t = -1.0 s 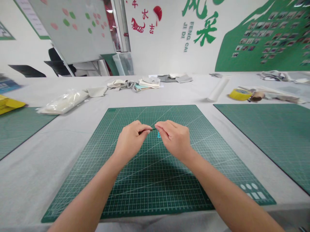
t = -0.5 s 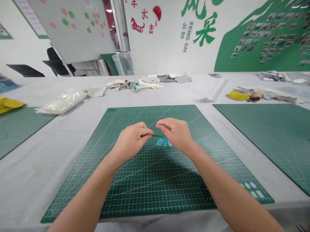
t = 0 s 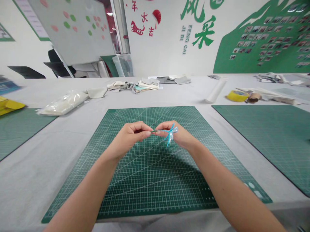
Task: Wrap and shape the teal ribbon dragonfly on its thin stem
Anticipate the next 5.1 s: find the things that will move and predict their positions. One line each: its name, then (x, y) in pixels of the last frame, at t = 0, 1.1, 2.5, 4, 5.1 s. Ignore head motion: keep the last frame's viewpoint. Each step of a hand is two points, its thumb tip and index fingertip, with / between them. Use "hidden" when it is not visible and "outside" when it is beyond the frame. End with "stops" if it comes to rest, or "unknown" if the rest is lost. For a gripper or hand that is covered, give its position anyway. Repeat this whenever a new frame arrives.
teal ribbon dragonfly on a thin stem: (169, 133) (156, 120) (170, 139) (161, 118) (161, 118)
left hand: (151, 133)/(153, 134) (142, 125)/(145, 124) (152, 135)/(155, 136) (152, 133)/(152, 129) (154, 134)/(153, 132)
right hand: (155, 132)/(157, 135) (149, 133)/(147, 133) (157, 134)/(159, 136) (156, 125)/(157, 124) (155, 125)/(156, 124)

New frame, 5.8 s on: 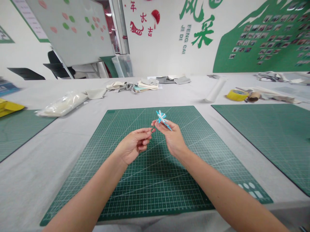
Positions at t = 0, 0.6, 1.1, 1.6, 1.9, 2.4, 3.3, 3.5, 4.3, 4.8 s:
teal ribbon dragonfly on a thin stem: (161, 119) (154, 113) (159, 120) (155, 123) (164, 138) (173, 150) (143, 110) (144, 111) (162, 138) (168, 150)
left hand: (153, 134)/(154, 132) (146, 127)/(147, 124) (146, 130)/(149, 127) (141, 127)/(145, 126) (149, 135)/(155, 137) (155, 143)/(160, 147) (135, 121)/(135, 119) (134, 122)/(135, 119) (147, 135)/(151, 137) (151, 143)/(157, 147)
right hand: (155, 124)/(154, 123) (146, 133)/(143, 131) (157, 127)/(153, 130) (157, 126)/(157, 131) (166, 118)/(164, 122) (164, 118)/(162, 122) (153, 133)/(153, 140) (150, 137)/(150, 144) (164, 122)/(159, 127) (162, 121)/(159, 125)

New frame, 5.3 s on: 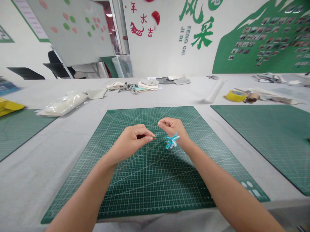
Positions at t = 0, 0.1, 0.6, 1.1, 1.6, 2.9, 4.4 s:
teal ribbon dragonfly on a thin stem: (170, 140) (168, 132) (146, 112) (155, 121) (161, 137) (162, 140) (147, 112)
left hand: (152, 137)/(156, 140) (150, 132)/(153, 135) (136, 122)/(137, 119) (140, 126)/(144, 125) (147, 134)/(153, 135) (146, 136)/(154, 137) (139, 128)/(139, 123)
right hand: (159, 124)/(158, 128) (157, 127)/(158, 131) (150, 135)/(151, 143) (154, 131)/(152, 136) (161, 124)/(158, 130) (161, 122)/(162, 126) (177, 124)/(171, 114)

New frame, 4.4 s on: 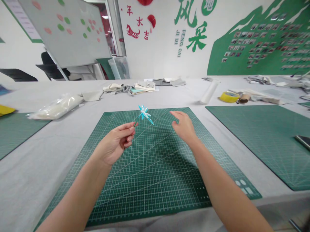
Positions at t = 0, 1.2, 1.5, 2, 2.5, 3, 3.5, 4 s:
teal ribbon dragonfly on a thin stem: (144, 114) (152, 122) (154, 126) (151, 136) (153, 139) (153, 141) (159, 146) (165, 148)
left hand: (136, 130)/(136, 125) (142, 132)/(142, 130) (141, 133)/(144, 132) (144, 137)/(151, 136) (145, 139)/(150, 136) (147, 139)/(151, 141) (147, 142)/(149, 144) (149, 142)/(151, 145)
right hand: (173, 125)/(167, 116) (147, 135)/(142, 138) (150, 133)/(147, 136) (154, 130)/(150, 132) (154, 129)/(152, 132) (152, 131)/(150, 134) (154, 128)/(155, 130) (152, 133)/(152, 133)

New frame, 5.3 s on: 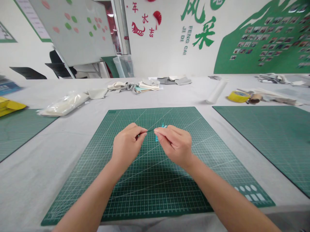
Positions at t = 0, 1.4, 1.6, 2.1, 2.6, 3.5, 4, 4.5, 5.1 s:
teal ribbon dragonfly on a thin stem: (158, 132) (165, 133) (159, 125) (150, 120) (159, 139) (168, 151) (169, 139) (154, 122) (156, 134)
left hand: (144, 133)/(147, 134) (146, 133)/(152, 130) (141, 128)/(146, 127) (136, 126)/(138, 125) (146, 135)/(150, 134) (152, 142)/(156, 144) (151, 137)/(154, 136) (139, 127)/(141, 126) (144, 133)/(148, 132)
right hand: (158, 134)/(152, 134) (152, 136)/(154, 138) (151, 138)/(153, 139) (149, 141)/(147, 145) (159, 131)/(154, 132) (159, 126)/(159, 128) (153, 135)/(154, 137) (148, 142)/(151, 144) (157, 134)/(152, 135)

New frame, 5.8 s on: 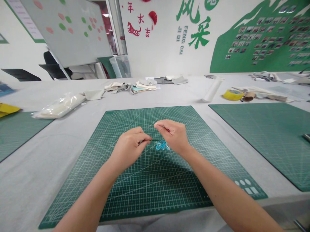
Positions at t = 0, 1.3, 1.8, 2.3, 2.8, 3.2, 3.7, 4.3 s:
teal ribbon dragonfly on a thin stem: (162, 146) (148, 121) (155, 138) (158, 142) (164, 149) (160, 127) (148, 120) (154, 138)
left hand: (149, 140)/(152, 142) (136, 127)/(137, 126) (143, 135)/(147, 135) (147, 139)/(152, 141) (150, 143)/(153, 146) (145, 133)/(145, 131) (137, 127)/(137, 126) (144, 136)/(147, 136)
right hand: (157, 126)/(153, 128) (146, 140)/(144, 145) (154, 131)/(149, 133) (155, 127)/(151, 130) (153, 135)/(154, 137) (150, 140)/(154, 141) (145, 138)/(147, 143) (154, 132)/(150, 133)

